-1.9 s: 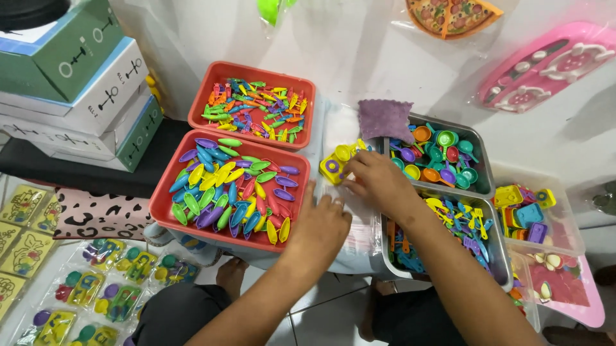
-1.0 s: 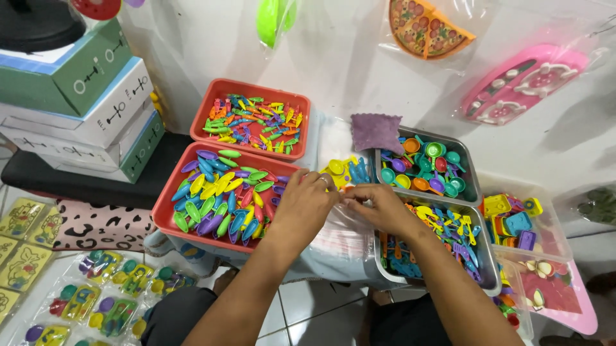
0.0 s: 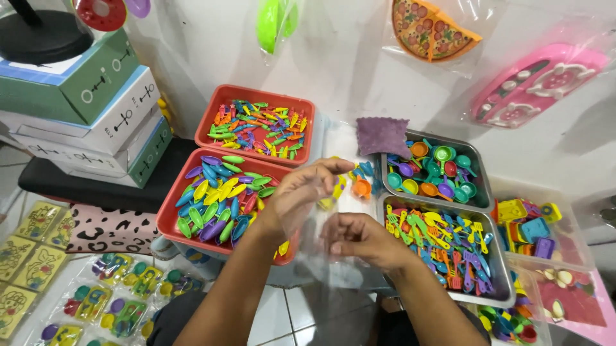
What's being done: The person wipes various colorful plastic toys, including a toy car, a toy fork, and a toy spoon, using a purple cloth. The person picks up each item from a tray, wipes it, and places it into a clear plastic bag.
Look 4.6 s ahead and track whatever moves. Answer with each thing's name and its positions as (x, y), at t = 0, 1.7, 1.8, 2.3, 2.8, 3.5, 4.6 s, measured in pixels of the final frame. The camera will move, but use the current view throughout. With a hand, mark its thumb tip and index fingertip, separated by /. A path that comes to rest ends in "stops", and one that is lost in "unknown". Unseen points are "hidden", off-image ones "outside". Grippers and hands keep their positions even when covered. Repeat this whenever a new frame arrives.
yellow toy stove with purple burners: (333, 194) (333, 194) (333, 194) (329, 183) (368, 165) (409, 177) (383, 198)
clear plastic bag: (316, 226) (322, 186) (315, 191) (302, 202) (317, 205) (346, 224) (349, 216)
left hand: (319, 187)/(330, 181) (321, 170)/(323, 165) (316, 171)/(318, 165) (313, 174)/(316, 167) (329, 176)/(333, 169) (358, 202)/(359, 197) (353, 190)/(360, 187)
right hand: (334, 251)/(325, 235) outside (430, 336)/(450, 338) (323, 207)/(339, 179) (347, 183)/(380, 151) (422, 192)/(421, 177) (392, 214)/(389, 208)

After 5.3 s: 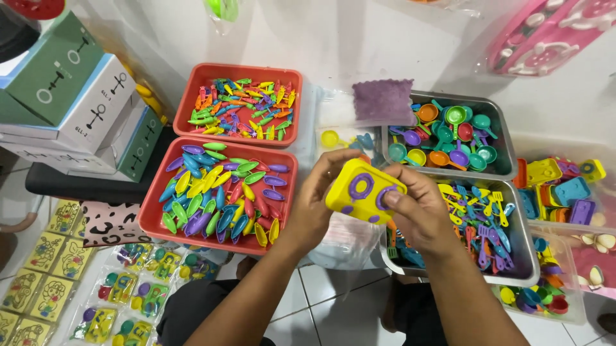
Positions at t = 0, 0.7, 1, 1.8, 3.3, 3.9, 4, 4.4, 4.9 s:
yellow toy stove with purple burners: (365, 192) (404, 175) (405, 157) (404, 156) (381, 174) (382, 180) (381, 180) (378, 182) (376, 186)
clear plastic bag: (346, 219) (332, 199) (332, 196) (350, 228) stops
left hand: (339, 177)/(355, 150) (322, 160)/(331, 156) (333, 174)/(340, 163) (361, 204)/(369, 199) stops
right hand: (390, 195)/(376, 187) (418, 177)/(407, 173) (423, 167)/(415, 155) (415, 167)/(425, 142) (397, 170)/(395, 152) (391, 172)/(391, 153) (389, 173)/(389, 153) (387, 175)/(388, 159) (382, 181)/(384, 166)

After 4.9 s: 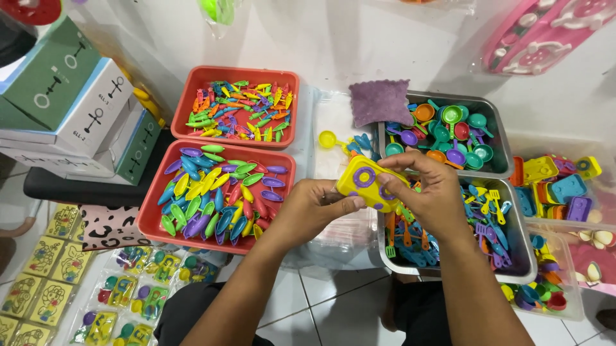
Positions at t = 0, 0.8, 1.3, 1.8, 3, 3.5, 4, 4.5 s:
yellow toy stove with purple burners: (372, 185) (362, 194) (364, 194) (358, 191) (350, 198) (347, 202) (360, 199) (359, 196)
clear plastic bag: (345, 226) (345, 228) (348, 229) (347, 225) (348, 214) (345, 213) (354, 208) (352, 210)
left hand: (359, 205)/(361, 196) (357, 202)/(354, 202) (359, 205)/(354, 207) (354, 200)/(351, 201) (348, 185)/(356, 179) (349, 187)/(357, 182) (356, 200)/(364, 183) (354, 196)/(363, 179)
right hand: (378, 179)/(379, 165) (366, 193)/(363, 173) (354, 220)/(359, 162) (350, 212)/(364, 157) (368, 196)/(367, 182) (370, 197)/(372, 190) (384, 187)/(389, 182) (381, 188)/(386, 179)

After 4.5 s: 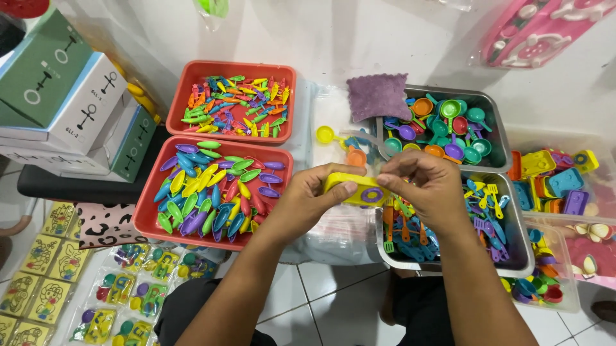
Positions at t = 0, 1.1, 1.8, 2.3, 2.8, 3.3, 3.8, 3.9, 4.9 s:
yellow toy stove with purple burners: (357, 189) (352, 201) (346, 197) (359, 191) (359, 188) (356, 200) (351, 192) (352, 190) (354, 184)
clear plastic bag: (350, 204) (351, 197) (346, 194) (363, 175) (362, 171) (357, 178) (355, 172) (355, 170) (361, 169)
left hand: (353, 189)/(361, 172) (346, 183)/(351, 180) (347, 175)/(356, 167) (356, 195)/(360, 184) (352, 187)/(359, 180) (345, 174)/(357, 165) (340, 168)/(350, 160) (342, 168)/(351, 161) (355, 172)/(360, 162)
right hand: (380, 181)/(385, 171) (374, 189)/(378, 166) (371, 193)/(372, 165) (391, 174)/(397, 154) (387, 178)/(386, 165) (381, 183)/(381, 181) (376, 189)/(373, 179) (379, 184)/(375, 175) (379, 187)/(379, 165)

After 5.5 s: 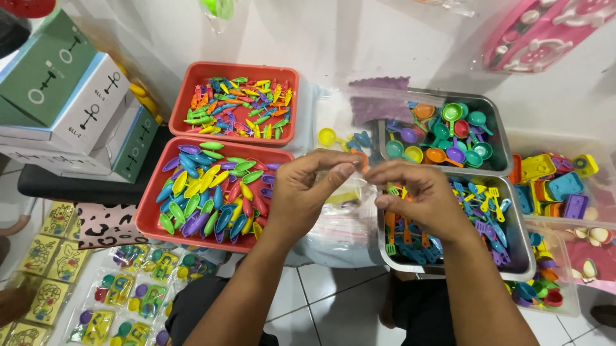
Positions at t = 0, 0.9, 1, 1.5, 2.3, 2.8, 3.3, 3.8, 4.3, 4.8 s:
yellow toy stove with purple burners: (343, 197) (366, 177) (368, 178) (364, 190) (356, 226) (339, 235) (333, 247) (333, 256) stops
clear plastic bag: (358, 168) (392, 127) (391, 136) (377, 158) (344, 191) (333, 184) (336, 199) (330, 209) stops
left hand: (353, 169)/(360, 159) (357, 194)/(357, 179) (357, 194)/(358, 180) (355, 196)/(358, 181) (332, 161)/(338, 144) (315, 146)/(322, 128) (325, 155)/(332, 141) (321, 161)/(328, 149) stops
right hand: (373, 199)/(370, 172) (395, 183)/(394, 153) (395, 181)/(395, 154) (393, 186)/(388, 175) (364, 202)/(361, 190) (343, 240)/(333, 206) (390, 160)/(388, 143) (370, 156)/(362, 133) (358, 150)/(343, 137) (371, 140)/(363, 125)

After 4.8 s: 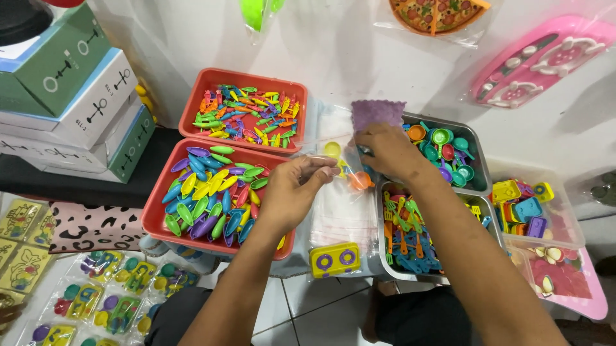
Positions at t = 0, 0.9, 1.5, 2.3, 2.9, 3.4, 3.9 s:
clear plastic bag: (335, 213) (340, 216) (337, 210) (346, 225) (345, 220) (350, 229) (351, 236)
blue toy utensil set: (365, 151) (360, 151) (393, 180) (379, 193) (385, 185) (415, 172) (402, 178)
left hand: (329, 172)/(337, 162) (327, 174)/(334, 164) (336, 169)/(343, 160) (364, 195)/(364, 182) (360, 191)/(362, 179) (374, 214)/(376, 193) (379, 225)/(380, 203)
right hand: (366, 158)/(359, 145) (370, 156)/(371, 144) (407, 189)/(413, 175) (375, 194)/(380, 177) (397, 185)/(395, 173) (436, 179)/(438, 170) (417, 184)/(420, 175)

